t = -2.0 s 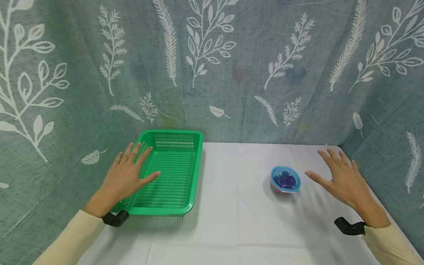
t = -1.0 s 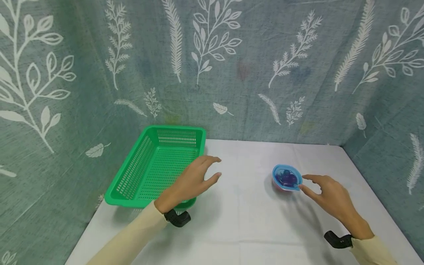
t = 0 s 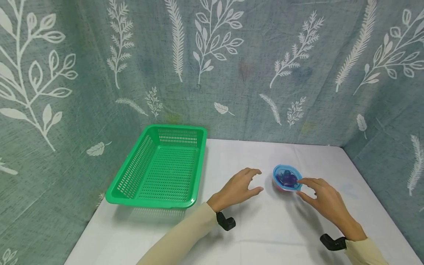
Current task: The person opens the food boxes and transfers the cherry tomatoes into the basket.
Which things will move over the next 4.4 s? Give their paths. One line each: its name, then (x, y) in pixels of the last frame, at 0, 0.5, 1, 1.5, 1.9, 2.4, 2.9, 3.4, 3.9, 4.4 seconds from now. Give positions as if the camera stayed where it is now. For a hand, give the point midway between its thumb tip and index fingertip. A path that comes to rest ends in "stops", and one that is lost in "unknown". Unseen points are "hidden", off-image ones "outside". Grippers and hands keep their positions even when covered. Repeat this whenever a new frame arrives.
left hand: (254, 180) (266, 176) (274, 176) stops

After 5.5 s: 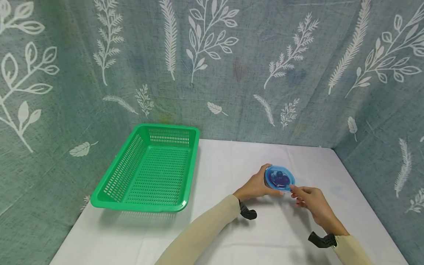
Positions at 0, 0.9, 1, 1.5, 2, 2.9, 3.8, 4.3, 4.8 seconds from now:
round blue plastic lid: (280, 177) (281, 174) (281, 173) (290, 170) (299, 166) (308, 167) (307, 171) stops
right hand: (281, 188) (281, 184) (281, 184) (288, 183) (298, 179) (306, 178) (306, 182) (308, 184) (310, 182)

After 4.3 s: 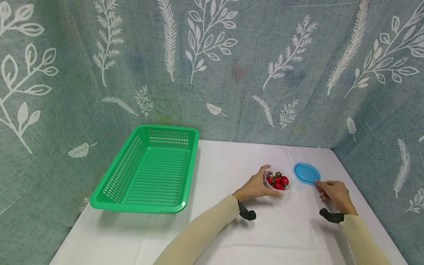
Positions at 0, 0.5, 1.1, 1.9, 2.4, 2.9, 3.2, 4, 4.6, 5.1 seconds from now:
left hand: (268, 178) (268, 178) (268, 178) (268, 178) (268, 178) (267, 177) (268, 172) (273, 187) stops
right hand: (307, 184) (309, 182) (301, 179) (281, 179) (279, 179) stops

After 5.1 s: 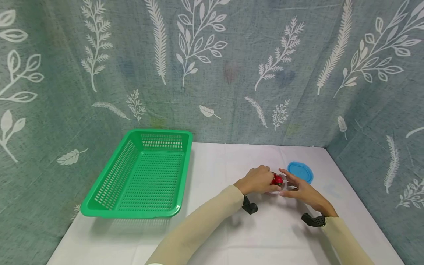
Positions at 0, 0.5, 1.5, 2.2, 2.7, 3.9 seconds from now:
red cherry tomato: hidden (273, 181) (261, 165) (224, 153) (203, 149) (164, 160)
left hand: (266, 188) (267, 187) (254, 167) (219, 156) (197, 150) (159, 161)

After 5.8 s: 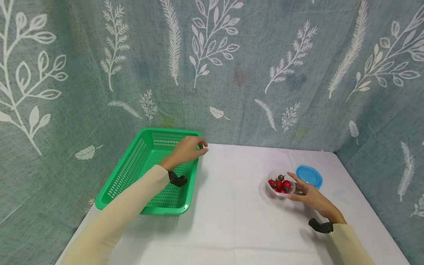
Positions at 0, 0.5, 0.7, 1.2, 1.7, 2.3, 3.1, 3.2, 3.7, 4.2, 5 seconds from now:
red cherry tomato: (279, 185) (279, 185) (279, 185) (279, 185) (279, 185) (280, 184) (280, 185) (280, 184) (280, 181) (276, 172) (261, 161)
left hand: (200, 149) (231, 157) (240, 161) (262, 173) (271, 183) (271, 184) (272, 185) (272, 184) (275, 179) (270, 173) (255, 164)

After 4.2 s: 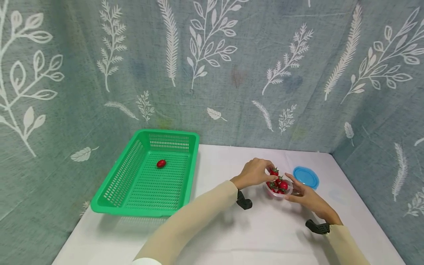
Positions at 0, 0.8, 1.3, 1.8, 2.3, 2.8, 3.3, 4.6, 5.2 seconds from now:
red cherry tomato: (274, 173) (259, 162) (240, 157) (226, 154) (210, 152) (192, 152) (175, 156) (154, 169) (154, 170)
left hand: (267, 174) (253, 165) (234, 161) (220, 157) (205, 155) (186, 153) (169, 158) (148, 169) (158, 158)

